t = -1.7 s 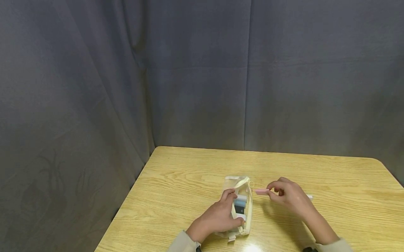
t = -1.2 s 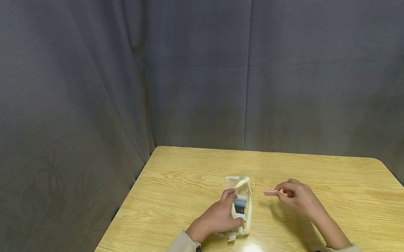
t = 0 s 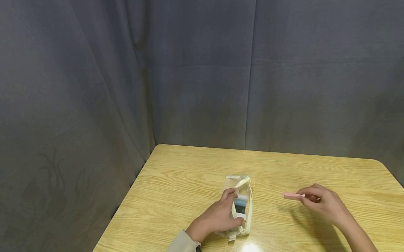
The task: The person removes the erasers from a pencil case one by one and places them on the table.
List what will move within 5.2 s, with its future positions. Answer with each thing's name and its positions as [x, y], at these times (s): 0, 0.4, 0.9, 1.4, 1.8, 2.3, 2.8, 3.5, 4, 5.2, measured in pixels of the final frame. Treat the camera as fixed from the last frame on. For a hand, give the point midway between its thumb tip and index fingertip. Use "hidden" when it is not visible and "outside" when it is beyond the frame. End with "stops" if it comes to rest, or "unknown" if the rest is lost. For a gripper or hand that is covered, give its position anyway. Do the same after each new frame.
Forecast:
pink eraser: [292, 197] [297, 198] [303, 200] [309, 203] [309, 203] [308, 205] [306, 206] stops
right hand: [293, 193] [298, 195] [305, 196] [310, 198] [309, 199] [307, 200] [305, 200] [305, 203] [305, 202] [291, 190]

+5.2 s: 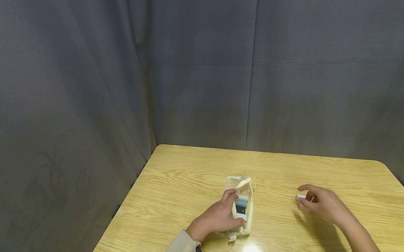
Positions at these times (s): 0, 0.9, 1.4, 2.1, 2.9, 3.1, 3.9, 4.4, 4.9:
right hand: [292, 191] [275, 190] [269, 190] [263, 190] [254, 191] [253, 191] [247, 191] stops

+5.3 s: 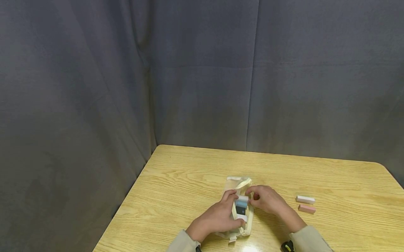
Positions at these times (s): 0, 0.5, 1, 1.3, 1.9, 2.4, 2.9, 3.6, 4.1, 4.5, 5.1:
white eraser: [243, 198] [243, 198] [244, 197] [244, 197] [250, 197] [255, 196] [262, 197] [275, 202] [286, 206] [293, 208] [302, 211]
right hand: [246, 194] [246, 195] [247, 194] [248, 193] [253, 193] [258, 192] [264, 194] [277, 200] [287, 202] [294, 203] [303, 208]

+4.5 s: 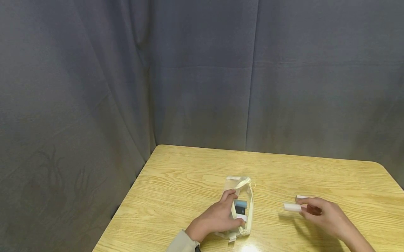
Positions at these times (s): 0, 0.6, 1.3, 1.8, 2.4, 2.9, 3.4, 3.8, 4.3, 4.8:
white eraser: [293, 207] [302, 211] [307, 214] [308, 215] stops
right hand: [293, 203] [302, 207] [307, 210] [308, 211] [308, 212] [308, 213] [308, 213] [310, 213] [307, 205] [298, 200]

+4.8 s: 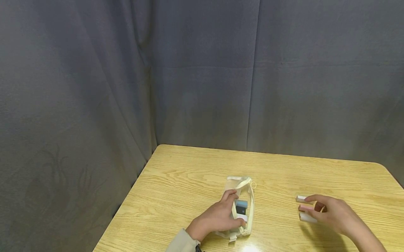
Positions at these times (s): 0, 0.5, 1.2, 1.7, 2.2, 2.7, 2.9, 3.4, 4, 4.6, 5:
right hand: [298, 201] [291, 199] [277, 197] [268, 196] [262, 195] [256, 196] [254, 196] [249, 197] [246, 198] stops

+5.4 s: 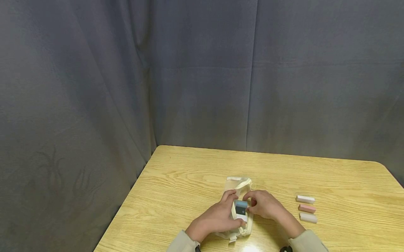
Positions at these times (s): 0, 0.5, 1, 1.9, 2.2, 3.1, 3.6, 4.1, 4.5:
light blue eraser: [241, 204] [241, 204] [242, 204] [244, 202] [246, 201] [257, 200] [264, 201] [271, 203] [277, 206]
right hand: [243, 201] [243, 201] [244, 201] [248, 198] [249, 197] [258, 196] [266, 198] [272, 200] [277, 202]

